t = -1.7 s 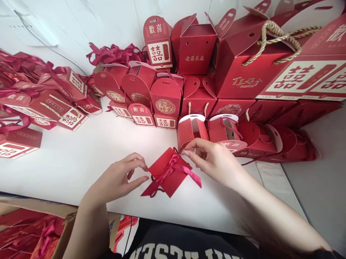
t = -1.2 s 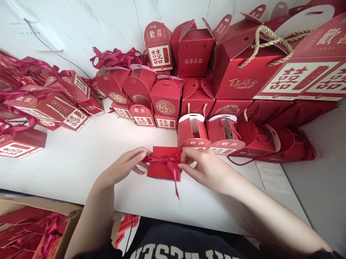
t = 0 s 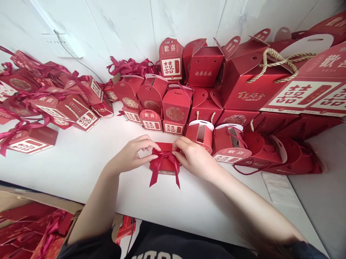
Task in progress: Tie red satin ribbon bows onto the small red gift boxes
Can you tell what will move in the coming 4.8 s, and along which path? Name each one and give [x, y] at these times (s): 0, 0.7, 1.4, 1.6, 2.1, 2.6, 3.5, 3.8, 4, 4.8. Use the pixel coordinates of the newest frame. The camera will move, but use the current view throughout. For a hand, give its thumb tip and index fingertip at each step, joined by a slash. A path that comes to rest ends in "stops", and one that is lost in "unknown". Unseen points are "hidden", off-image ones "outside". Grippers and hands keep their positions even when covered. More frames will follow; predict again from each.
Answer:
left hand: [156, 155]/[159, 151] [160, 164]/[146, 159] [158, 164]/[147, 162] [158, 165]/[148, 162] [158, 162]/[150, 160] [156, 150]/[144, 158] [162, 165]/[152, 161] [160, 166]/[151, 162] [159, 169]/[151, 163] [159, 166]/[149, 161]
right hand: [176, 152]/[175, 154] [171, 152]/[176, 158] [169, 153]/[178, 162] [170, 153]/[180, 163] [174, 155]/[184, 163] [186, 158]/[179, 160] [185, 164]/[181, 163] [172, 161]/[177, 165] [172, 165]/[180, 172] [178, 158]/[182, 167]

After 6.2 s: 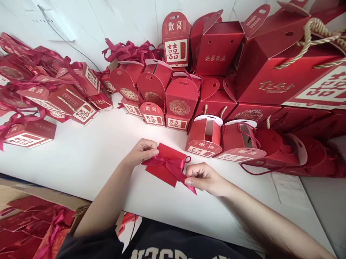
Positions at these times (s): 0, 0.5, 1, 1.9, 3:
small red gift box with satin bow: [166, 164] [168, 164] [168, 161] [171, 163] [174, 164]
left hand: [159, 151]/[148, 157] [161, 150]/[153, 155] [154, 154]/[147, 160] [158, 162]/[152, 170] [176, 158]/[173, 158]
right hand: [184, 182]/[193, 187] [185, 190]/[192, 188] [185, 154]/[182, 151] [181, 155]/[187, 167] [181, 158]/[194, 164]

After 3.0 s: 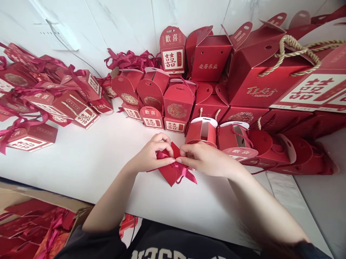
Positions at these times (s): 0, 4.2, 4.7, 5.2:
left hand: [174, 159]/[172, 159] [161, 137]/[159, 138] stops

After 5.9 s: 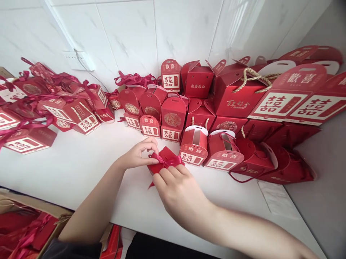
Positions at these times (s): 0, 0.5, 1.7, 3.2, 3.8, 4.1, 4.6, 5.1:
small red gift box with satin bow: [165, 163] [167, 165] [167, 175] [165, 179] [164, 179] [165, 179] [164, 174] [165, 174]
left hand: [159, 162]/[158, 159] [167, 161]/[150, 161] [164, 181]/[154, 168] [155, 186]/[144, 170] [155, 177]/[143, 167] [155, 168]/[144, 176] [156, 162]/[145, 170] [158, 161]/[145, 169]
right hand: [166, 180]/[161, 184] [174, 186]/[170, 195] [183, 176]/[194, 181] [178, 171]/[186, 173] [177, 167]/[175, 166] [182, 183]/[197, 190] [185, 182]/[197, 189] [186, 185]/[198, 189]

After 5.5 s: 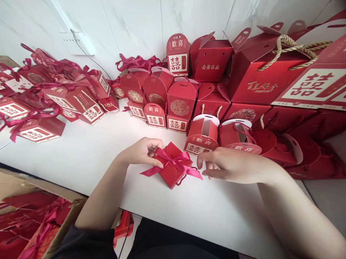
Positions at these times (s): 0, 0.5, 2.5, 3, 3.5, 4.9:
small red gift box with satin bow: [172, 165] [171, 166] [173, 162] [88, 136] [61, 122] [64, 121]
small red double-happiness box with rounded flaps: [202, 135] [202, 135] [202, 135] [202, 135] [202, 135] [198, 146]
left hand: [163, 168]/[156, 157] [154, 164]/[144, 172] [168, 181]/[146, 140] [100, 141]/[82, 137] [106, 121]/[112, 120] [185, 162]/[189, 169]
right hand: [204, 174]/[202, 174] [184, 161]/[183, 158] [234, 146]/[223, 136] unknown

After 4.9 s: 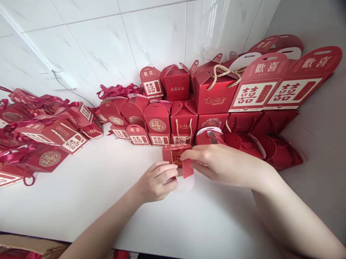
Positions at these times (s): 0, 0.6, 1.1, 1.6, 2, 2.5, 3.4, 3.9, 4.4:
small red double-happiness box with rounded flaps: [178, 161] [169, 150] [161, 155] [161, 158] [165, 162] [161, 164] [163, 162] stops
loose red satin ribbon: hidden hidden hidden hidden hidden hidden [110, 135] [102, 136] [92, 131]
left hand: [170, 180]/[175, 185] [161, 168]/[163, 169] [163, 169]/[160, 161] [166, 175]/[165, 150] [161, 163]/[156, 143] [159, 161]/[168, 149] [111, 133]/[108, 133] [107, 134]/[104, 133] [109, 135]/[105, 130]
right hand: [195, 164]/[192, 170] [181, 165]/[174, 152] [177, 170]/[170, 162] [173, 178]/[175, 174] [168, 158]/[168, 135] [159, 173]/[163, 153] [158, 172]/[161, 151] stops

